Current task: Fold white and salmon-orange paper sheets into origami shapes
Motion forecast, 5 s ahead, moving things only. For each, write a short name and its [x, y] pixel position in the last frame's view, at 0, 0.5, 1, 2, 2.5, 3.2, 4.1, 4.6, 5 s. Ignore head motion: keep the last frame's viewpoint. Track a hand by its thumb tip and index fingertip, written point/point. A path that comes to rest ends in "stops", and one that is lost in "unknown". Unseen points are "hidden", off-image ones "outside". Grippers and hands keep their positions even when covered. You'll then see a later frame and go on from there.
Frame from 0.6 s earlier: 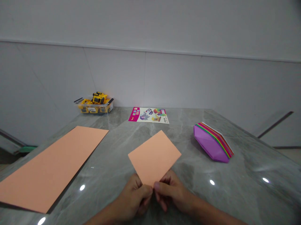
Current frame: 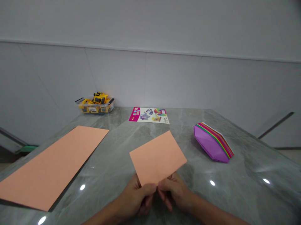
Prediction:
small folded salmon-orange paper: [158, 158] [158, 162] [154, 163] [151, 161] [147, 161] [146, 160] [152, 162] [152, 163] [151, 183]
left hand: [156, 184]/[147, 205] [154, 183]/[147, 205] [151, 171]/[155, 191] [149, 170]/[149, 194] [146, 169]/[149, 188] [145, 168]/[148, 181] [147, 168]/[153, 173] [149, 170]/[156, 176] [136, 158]/[150, 166]
right hand: [159, 187]/[162, 201] [161, 188]/[166, 199] [160, 180]/[165, 194] [166, 170]/[174, 180] [170, 162]/[177, 173] [174, 159]/[180, 173] [172, 162]/[177, 182] [170, 165]/[173, 187] [170, 166]/[183, 184]

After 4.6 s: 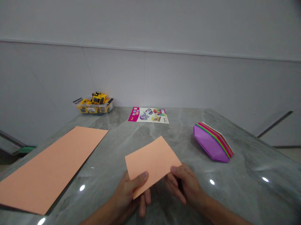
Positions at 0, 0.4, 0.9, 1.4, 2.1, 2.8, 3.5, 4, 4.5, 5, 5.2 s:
small folded salmon-orange paper: [152, 164] [151, 185] [153, 191] [153, 192] [150, 191] [148, 188] [149, 189] [146, 186] [145, 186] [150, 190] [150, 191]
left hand: [149, 171]/[156, 177] [136, 159]/[149, 167] [149, 164]/[159, 180] [148, 168]/[150, 186] [146, 167]/[147, 183] [142, 166]/[144, 182] [143, 165]/[144, 181] [141, 162]/[142, 178] [141, 162]/[142, 177] [146, 165]/[147, 180] [145, 165]/[148, 178]
right hand: [170, 166]/[174, 189] [170, 167]/[184, 184] [169, 177]/[171, 202] [164, 183]/[167, 211] [160, 197]/outside [159, 204]/outside [155, 221]/outside outside outside [161, 190]/[164, 211] [164, 172]/[168, 192]

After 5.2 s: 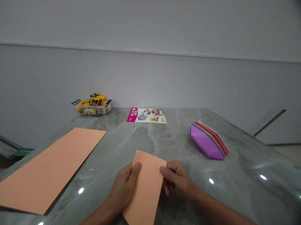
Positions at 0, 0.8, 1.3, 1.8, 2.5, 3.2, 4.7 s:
small folded salmon-orange paper: [146, 187] [143, 198] [142, 194] [141, 193] [139, 189] [151, 161] [185, 210]
left hand: [142, 163]/[144, 176] [141, 159]/[144, 178] [136, 158]/[145, 166] [135, 159]/[141, 173] [131, 155]/[137, 171] [143, 167]/[141, 152] [133, 176]/[130, 204]
right hand: [159, 169]/[163, 189] [163, 173]/[167, 193] [156, 170]/[160, 190] [155, 186]/[159, 206] [153, 199]/[161, 215] [153, 186]/[161, 197] [180, 203]/[180, 202]

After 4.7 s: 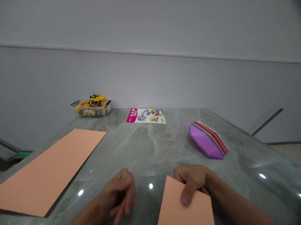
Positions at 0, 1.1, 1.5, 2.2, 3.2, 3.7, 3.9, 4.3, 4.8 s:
small folded salmon-orange paper: [185, 209] [141, 138] [143, 137] [142, 154] [143, 164] [143, 165] stops
white and magenta cartoon-printed sheet: [146, 116] [146, 116] [146, 116] [146, 116] [146, 116] [143, 108] [141, 102] [138, 95] [143, 118]
left hand: [134, 176]/[131, 204] [129, 167]/[134, 182] [134, 172]/[138, 187] [127, 148]/[124, 142] [132, 123]/[129, 123] unknown
right hand: [181, 202]/[181, 202] [152, 133]/[152, 140] [151, 140]/[154, 147] [156, 152]/[152, 157] [157, 157]/[151, 161] [156, 160]/[151, 163] [156, 159]/[151, 162] [155, 161]/[150, 164] [155, 162]/[151, 165]

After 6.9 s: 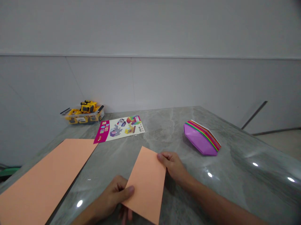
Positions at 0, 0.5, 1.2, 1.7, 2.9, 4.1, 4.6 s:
small folded salmon-orange paper: [147, 183] [142, 172] [133, 197] [139, 176] [133, 180] [137, 187] [138, 181]
left hand: [136, 186]/[132, 214] [136, 175]/[143, 181] [124, 162]/[125, 175] [131, 157]/[133, 158] [153, 194]/[135, 163] [118, 167]/[120, 176] [110, 163]/[120, 177]
right hand: [157, 153]/[163, 166] [154, 157]/[152, 162] [141, 190]/[145, 203] [147, 170]/[148, 178] [145, 202]/[142, 207] [150, 192]/[134, 177] [147, 187]/[138, 184]

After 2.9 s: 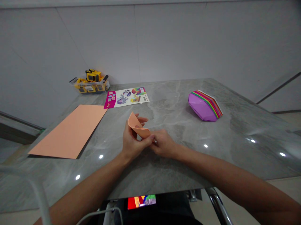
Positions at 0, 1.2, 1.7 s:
left hand: [153, 135]/[139, 115] [125, 115]/[127, 122] [118, 112]/[127, 123]
right hand: [147, 142]/[145, 145] [151, 137]/[138, 125] [149, 133]/[142, 132]

